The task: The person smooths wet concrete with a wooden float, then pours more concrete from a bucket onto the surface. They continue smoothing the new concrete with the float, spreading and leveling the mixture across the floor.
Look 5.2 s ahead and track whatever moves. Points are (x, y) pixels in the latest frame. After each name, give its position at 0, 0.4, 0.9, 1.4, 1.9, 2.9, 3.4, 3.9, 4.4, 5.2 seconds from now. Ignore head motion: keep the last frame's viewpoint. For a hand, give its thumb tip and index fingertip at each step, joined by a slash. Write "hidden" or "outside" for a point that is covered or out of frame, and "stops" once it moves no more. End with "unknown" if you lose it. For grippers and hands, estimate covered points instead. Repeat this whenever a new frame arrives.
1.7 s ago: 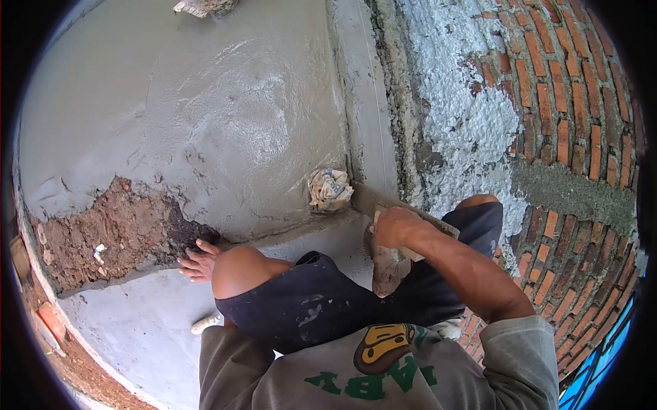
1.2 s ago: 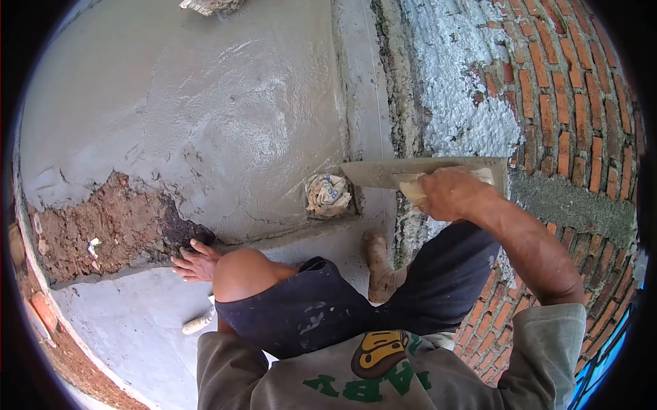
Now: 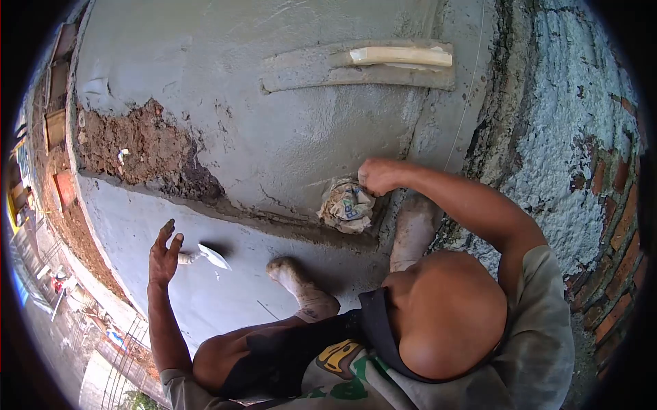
left hand: (179, 236)/(171, 221) (212, 235)/(206, 218) (209, 256)/(201, 240) (211, 260)/(204, 245) (221, 263)/(214, 247) (224, 263)/(216, 246) (231, 265)/(224, 247) (233, 262)/(226, 244) (236, 263)/(231, 248) (236, 262)/(230, 250)
right hand: (371, 185)/(368, 189) (375, 192)/(378, 188) (374, 192)/(374, 197) (395, 221)/(391, 217) (380, 244)/(384, 220) (366, 269)/(381, 246) (368, 261)/(379, 238) (382, 239)/(384, 227) (384, 186)/(379, 182) (371, 167)/(368, 165)

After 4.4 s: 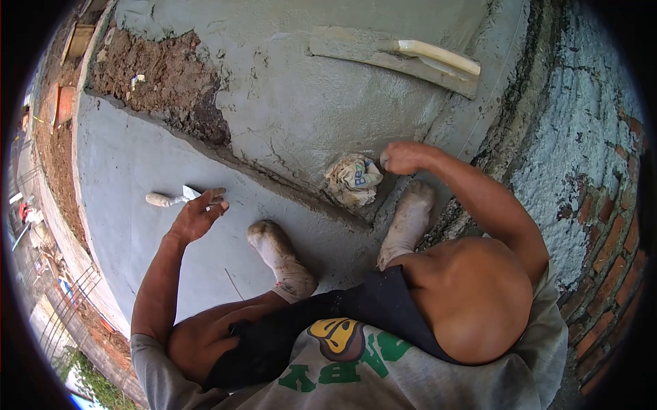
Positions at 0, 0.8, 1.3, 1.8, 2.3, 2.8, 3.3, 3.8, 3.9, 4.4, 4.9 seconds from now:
left hand: (224, 206)/(222, 192) (225, 204)/(220, 193) (214, 159)/(209, 141) (219, 147)/(220, 138) (229, 168)/(230, 158) (231, 167)/(232, 159) (214, 177)/(218, 166) (219, 167)/(225, 157) (220, 172)/(226, 162) (216, 170)/(224, 161) (223, 172)/(230, 165)
right hand: (393, 167)/(387, 166) (386, 146)/(382, 145) (294, 212)/(316, 202) (313, 217)/(324, 210) (331, 205)/(316, 186) (350, 189)/(334, 172) (350, 187)/(336, 176) (338, 184)/(332, 162) (337, 188)/(332, 165) (353, 218)/(359, 216) (309, 190)/(318, 192)

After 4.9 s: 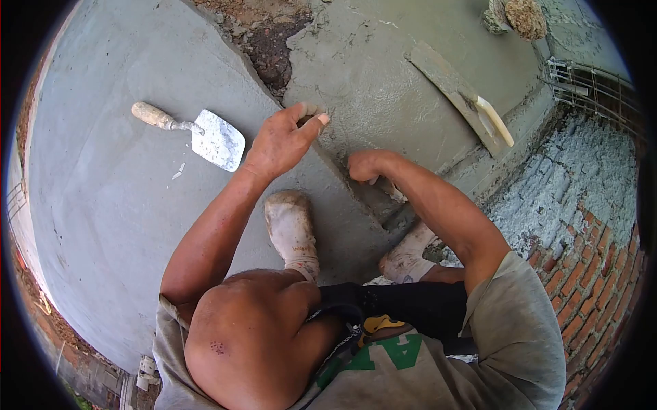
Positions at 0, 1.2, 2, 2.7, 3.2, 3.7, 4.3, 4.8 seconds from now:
long wooden float: (462, 97) (462, 97) (462, 97) (462, 97) (459, 96) (432, 135) (401, 106) (392, 115)
left hand: (324, 120)/(316, 116) (332, 121)/(318, 125) (338, 120)/(321, 125) (336, 119)/(322, 123) (326, 114)/(315, 112) (304, 102)/(295, 102) (245, 189)/(242, 189) (255, 193)/(246, 191)
right hand: (359, 177)/(362, 182) (354, 151)/(349, 149) (360, 174)/(359, 176) (371, 116)/(368, 109) (477, 113)/(484, 103) (464, 146)/(476, 136) (421, 111)/(422, 85) (410, 118)/(414, 97)

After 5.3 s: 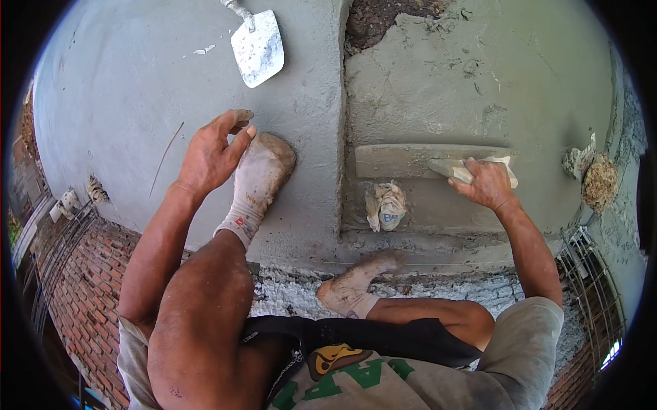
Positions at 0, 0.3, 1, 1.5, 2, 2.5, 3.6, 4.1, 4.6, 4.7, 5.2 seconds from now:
long wooden float: (435, 163) (427, 167) (433, 171) (454, 55) (435, 117) (491, 117) (307, 372) (269, 373) outside (391, 391) hidden
left hand: (251, 128)/(246, 118) (261, 129)/(255, 117) (257, 129)/(253, 118) (266, 132)/(262, 120) (258, 133)/(255, 120) (316, 109)/(309, 98) outside/(284, 394) unknown
right hand: (452, 183)/(469, 167) (437, 185)/(456, 173) (447, 190)/(466, 179) (470, 72)/(490, 74) (447, 131)/(468, 121) (503, 127)/(492, 145) (315, 365)/(297, 347) (310, 369)/(291, 347) outside/(490, 377) (494, 401)/(493, 348) unknown

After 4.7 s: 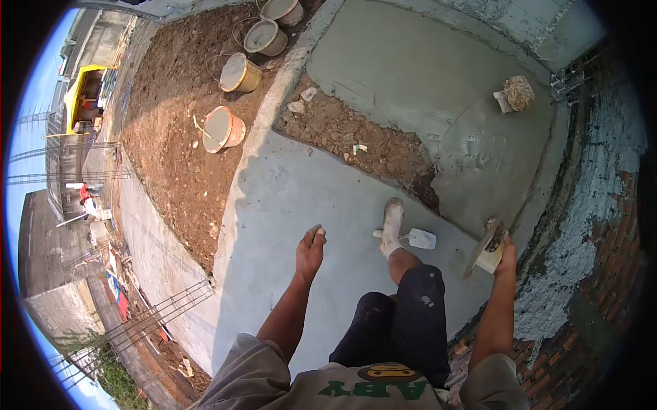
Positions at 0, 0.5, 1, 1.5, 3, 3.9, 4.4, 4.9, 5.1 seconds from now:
long wooden float: (486, 248) (443, 223) (315, 115) (272, 115) (293, 56) stops
cement-stained bucket with wire handle: (265, 38) (265, 38) (265, 38) (265, 38) (255, 28) (226, 11) (276, 73) (391, 146) (387, 145)
left hand: (321, 232)/(319, 229) (275, 171)/(275, 167) (244, 149)/(248, 151) (208, 124)/(211, 127) (241, 27)/(241, 30) (213, 11)/(210, 19) (260, 58)/(255, 67) (356, 117)/(353, 130) (362, 119)/(357, 131)
right hand: (505, 234)/(495, 231) (437, 197)/(450, 200) (314, 118)/(328, 106) (264, 113)/(274, 119) (276, 87)/(278, 92) (247, 54)/(257, 64) (306, 101)/(300, 108) (374, 131)/(374, 140) (362, 123)/(362, 129)

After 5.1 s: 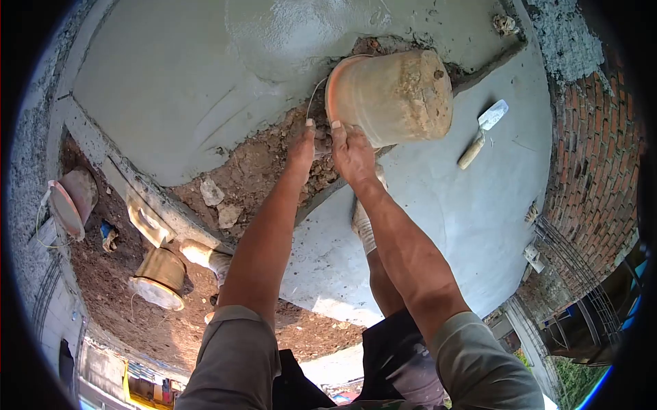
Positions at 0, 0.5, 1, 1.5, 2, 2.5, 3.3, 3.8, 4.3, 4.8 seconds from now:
long wooden float: (141, 205) (141, 205) (141, 205) (141, 205) (141, 205) (141, 205) (136, 200) (152, 179) (385, 112) (363, 89)
cement-stained bucket with wire handle: (388, 98) (377, 100) (377, 105) (267, 200) (272, 202) (195, 216) (104, 285) (117, 280) stops
left hand: (308, 121)/(324, 138) (319, 125)/(318, 133) (305, 141)/(313, 143) (238, 219)/(251, 225) (206, 212)/(218, 213) (133, 251)/(144, 248) (98, 303)/(99, 298) (108, 282)/(104, 277) (250, 205)/(246, 196) (267, 93)/(259, 83)
right hand: (333, 127)/(337, 129) (434, 61)/(435, 68) (452, 56)/(453, 64) (267, 181)/(293, 165) (317, 220)/(330, 194) (224, 185)/(233, 173) (139, 220)/(148, 208) (159, 199)/(168, 194) (385, 118)/(385, 131) (369, 115)/(383, 96)

